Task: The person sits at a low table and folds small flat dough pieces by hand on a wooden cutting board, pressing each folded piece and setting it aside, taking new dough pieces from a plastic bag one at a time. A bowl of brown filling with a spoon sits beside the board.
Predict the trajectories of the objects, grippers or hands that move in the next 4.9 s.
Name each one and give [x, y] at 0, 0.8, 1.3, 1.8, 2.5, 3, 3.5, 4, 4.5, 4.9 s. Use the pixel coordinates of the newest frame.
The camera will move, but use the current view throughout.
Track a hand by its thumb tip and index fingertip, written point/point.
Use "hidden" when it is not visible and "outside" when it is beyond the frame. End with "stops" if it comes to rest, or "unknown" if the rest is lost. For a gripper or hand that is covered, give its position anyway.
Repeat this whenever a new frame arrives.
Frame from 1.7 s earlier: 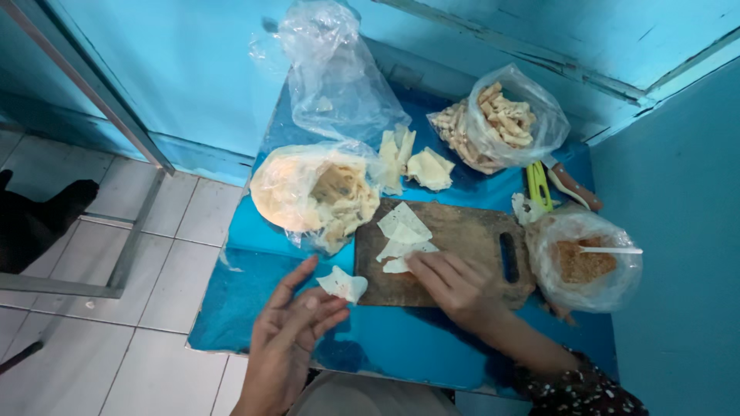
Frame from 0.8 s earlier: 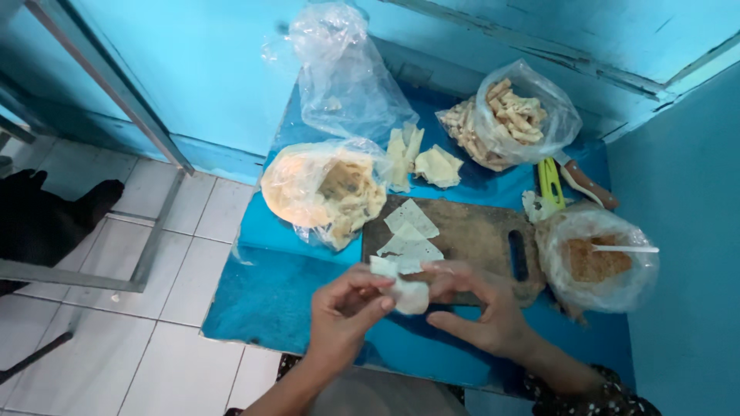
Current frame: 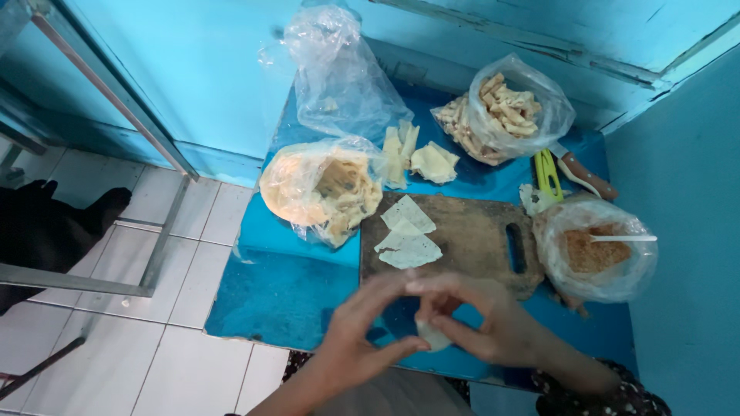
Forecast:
thin triangular dough wrapper: [432, 332] [412, 266] [413, 272] stops
small rolled dough stick: hidden hidden hidden [508, 98] [445, 250] [435, 259] [435, 272] [432, 262] [443, 238] [524, 79]
left hand: [417, 345]/[405, 289] [391, 277]/[403, 246] [402, 278]/[395, 252] [409, 271]/[404, 259] [427, 258]/[435, 238] [424, 271]/[423, 247] [420, 281]/[425, 267] [427, 270]/[417, 244] [422, 270]/[413, 226] [342, 232]/[336, 203]
right hand: [439, 325]/[417, 286] [421, 270]/[424, 232] [534, 171]/[533, 157] [518, 101]/[518, 88] [458, 250]/[451, 203] [463, 260]/[453, 206] [456, 270]/[448, 222] [456, 265]/[464, 199] [464, 234]/[473, 181] [542, 73]/[588, 32]

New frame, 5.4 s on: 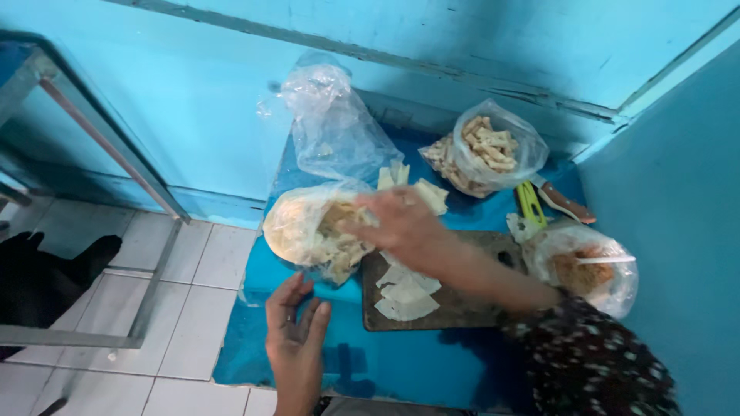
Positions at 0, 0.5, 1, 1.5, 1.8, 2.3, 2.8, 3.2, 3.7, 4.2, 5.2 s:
left hand: [327, 306]/[299, 276] [347, 323]/[333, 299] [392, 311]/[394, 289] [397, 312]/[395, 286] [393, 318]/[396, 289] [395, 317]/[398, 288] [394, 314]/[400, 284] [397, 310]/[401, 291] [400, 311]/[401, 292] [399, 302]/[402, 283] [399, 298]/[399, 281]
right hand: [384, 228]/[349, 222] [343, 217]/[338, 212] [439, 272]/[412, 265] [439, 299]/[416, 268] [411, 246]/[380, 225] [390, 206]/[370, 211] [435, 265]/[407, 254] [443, 255]/[418, 239] [431, 266]/[408, 229] [434, 224]/[404, 207] [435, 243]/[415, 231]

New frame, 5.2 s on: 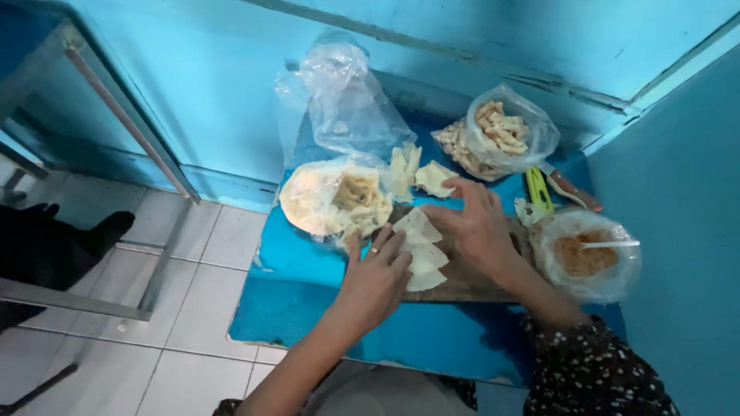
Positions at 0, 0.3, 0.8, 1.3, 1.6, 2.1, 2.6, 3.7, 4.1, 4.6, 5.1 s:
left hand: [406, 276]/[406, 260] [401, 276]/[399, 255] [400, 277]/[397, 254] [391, 279]/[389, 250] [391, 279]/[389, 252] [389, 281]/[388, 258] [374, 286]/[367, 276] [386, 289]/[376, 280] [387, 285]/[385, 281] [398, 282]/[399, 269] [399, 284]/[400, 276]
right hand: [443, 225]/[425, 211] [456, 241]/[429, 225] [438, 240]/[421, 216] [376, 190]/[382, 171] [536, 218]/[567, 188] [542, 274]/[547, 249] [562, 262]/[583, 236] [422, 284]/[422, 268] [437, 278]/[441, 248] [428, 281]/[435, 252] [429, 283]/[435, 251]

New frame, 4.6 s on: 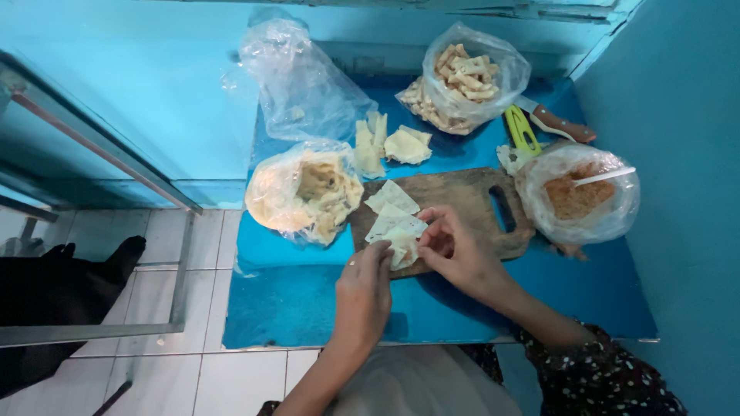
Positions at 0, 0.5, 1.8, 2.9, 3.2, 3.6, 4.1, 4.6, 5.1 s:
thin triangular dough wrapper: [402, 253] [403, 252] [403, 251] [397, 240] [391, 239] [402, 245] [402, 239] stops
left hand: [388, 260]/[385, 247] [389, 261]/[388, 253] [392, 267]/[393, 258] [403, 265]/[391, 255] [387, 250]/[385, 233] stops
right hand: [421, 251]/[423, 220] [422, 252]/[423, 219] [430, 254]/[437, 224] [407, 247]/[401, 225] [406, 246]/[394, 228] [410, 267]/[402, 243] [407, 249]/[403, 214] [417, 254]/[421, 226] [404, 248]/[399, 217]

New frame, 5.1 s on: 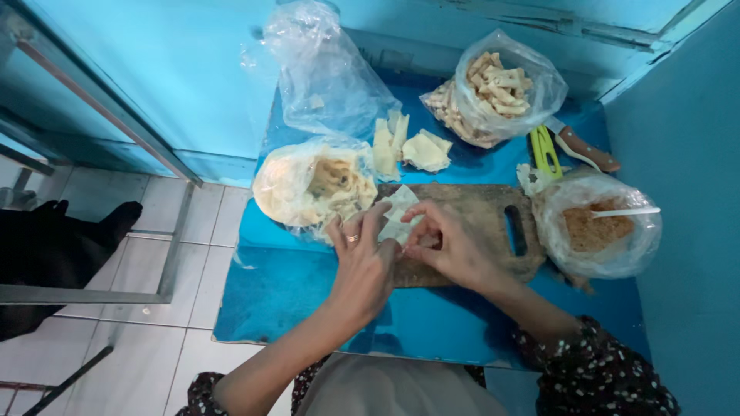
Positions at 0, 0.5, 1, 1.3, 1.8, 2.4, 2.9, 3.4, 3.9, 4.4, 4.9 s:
thin triangular dough wrapper: [404, 245] [401, 240] [403, 236] [406, 243] [402, 234] [475, 163] [510, 76] hidden hidden hidden hidden
left hand: [393, 255]/[389, 252] [392, 253]/[390, 243] [390, 248]/[395, 230] [387, 251]/[389, 240] [386, 275]/[388, 248] [397, 272]/[404, 240] [371, 267]/[383, 240] [377, 270]/[386, 241] [354, 260]/[361, 237] [357, 259]/[362, 242] [366, 265]/[378, 233]
right hand: [408, 255]/[407, 222] [411, 248]/[411, 225] [409, 246]/[412, 225] [410, 234]/[411, 210] [411, 228]/[411, 202] [486, 155]/[477, 138] [495, 90]/[514, 60] [393, 191]/[383, 144] [591, 235]/[592, 198] [590, 235]/[592, 191] [594, 235]/[617, 189]

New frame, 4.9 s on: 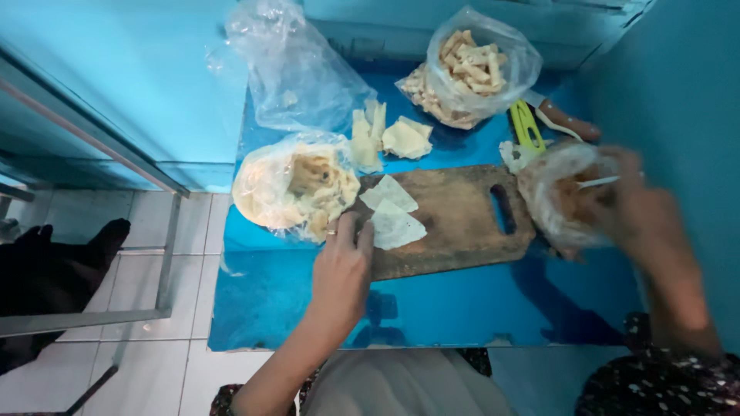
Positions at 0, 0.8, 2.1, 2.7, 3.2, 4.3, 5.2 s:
left hand: [358, 260]/[366, 226] [368, 254]/[369, 237] [375, 232]/[380, 219] [380, 232]/[380, 213] [381, 236]/[379, 229] [378, 234]/[383, 224] [386, 221]/[379, 217]
right hand: [583, 206]/[601, 157] [403, 244]/[387, 218] [411, 225]/[408, 182] [397, 221]/[398, 186] [401, 237]/[396, 219] [395, 226]/[398, 216] [397, 217]/[399, 206]

